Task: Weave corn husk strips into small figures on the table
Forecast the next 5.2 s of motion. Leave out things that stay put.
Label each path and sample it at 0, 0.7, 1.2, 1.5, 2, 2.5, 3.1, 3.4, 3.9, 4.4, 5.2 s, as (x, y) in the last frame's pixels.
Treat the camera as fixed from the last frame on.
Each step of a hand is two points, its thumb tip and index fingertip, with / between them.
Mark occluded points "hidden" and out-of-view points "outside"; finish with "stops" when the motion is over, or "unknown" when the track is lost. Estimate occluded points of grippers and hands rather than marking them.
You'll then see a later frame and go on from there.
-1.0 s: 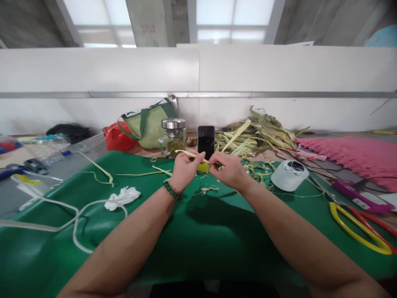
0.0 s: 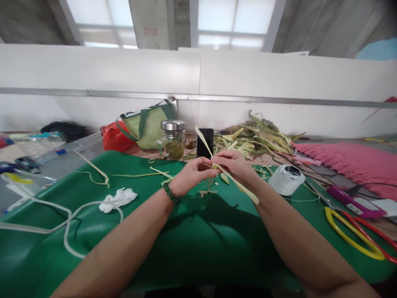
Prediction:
bunch of corn husk strips: (215, 164) (210, 163) (211, 163) (212, 157) (217, 154) (212, 159) (206, 159) (206, 163) (210, 166) (207, 162) (206, 165)
left hand: (219, 171)/(214, 167) (215, 166)/(211, 170) (217, 167)/(211, 170) (219, 163)/(212, 165) (216, 162)/(214, 166) (220, 165)/(216, 164) (209, 156)/(208, 161) (216, 161)/(210, 169) (215, 168)/(211, 174) (211, 162)/(211, 168) (215, 167)/(210, 170)
right hand: (212, 159)/(213, 162) (206, 159)/(211, 165) (207, 172)/(209, 165) (208, 161)/(211, 162) (214, 152)/(216, 158) (212, 154)/(211, 162) (212, 157)/(212, 161) (212, 159)/(213, 163) (216, 160)/(218, 164) (218, 152)/(215, 149) (213, 177)/(214, 174)

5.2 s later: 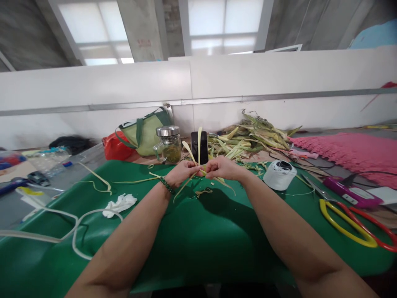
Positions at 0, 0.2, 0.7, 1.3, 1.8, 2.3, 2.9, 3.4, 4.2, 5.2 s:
bunch of corn husk strips: (200, 167) (199, 166) (201, 167) (201, 166) (202, 165) (206, 164) (206, 163) (206, 163) (209, 163) (207, 165)
right hand: (206, 178)/(208, 175) (207, 174)/(210, 175) (200, 161)/(204, 167) (233, 139)/(236, 150) (248, 133)/(243, 143) (243, 140)/(237, 143) (234, 146)/(226, 146) (215, 161)/(216, 166) (211, 167)/(213, 169) (210, 168)/(213, 174)

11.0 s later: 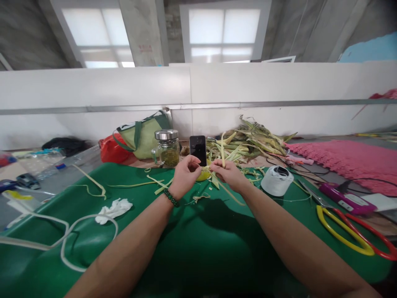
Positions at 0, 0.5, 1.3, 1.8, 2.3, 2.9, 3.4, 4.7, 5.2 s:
bunch of corn husk strips: (209, 168) (210, 167) (205, 166) (209, 169) (210, 175) (212, 176) (211, 175) (208, 173) (207, 178)
left hand: (202, 169)/(200, 165) (202, 168)/(202, 164) (200, 166)/(203, 160) (210, 168)/(209, 168) (210, 171)/(211, 182) (216, 179)/(214, 178) (220, 176)/(216, 179) (213, 171)/(212, 174) (216, 171)/(212, 174)
right hand: (210, 166)/(212, 172) (216, 165)/(217, 168) (233, 149)/(231, 155) (209, 171)/(214, 176) (211, 165)/(219, 174) (212, 166)/(223, 175) (211, 166)/(218, 174) (213, 169)/(211, 173) (224, 161)/(221, 167)

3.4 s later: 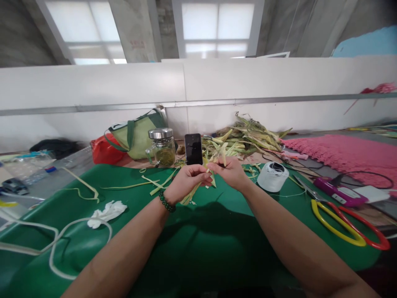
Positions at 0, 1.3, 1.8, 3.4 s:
bunch of corn husk strips: (206, 174) (203, 172) (202, 177) (206, 182)
left hand: (215, 175)/(211, 178) (208, 170)/(207, 173) (211, 170)/(207, 173) (221, 176)/(223, 174)
right hand: (206, 164)/(214, 173) (208, 167)/(206, 171) (219, 160)/(216, 165) (346, 215)/(341, 204)

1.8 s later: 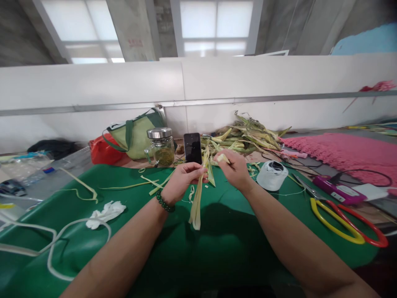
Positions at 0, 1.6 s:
left hand: (210, 169)/(206, 172) (221, 176)/(222, 174)
right hand: (218, 159)/(216, 164) (345, 213)/(340, 202)

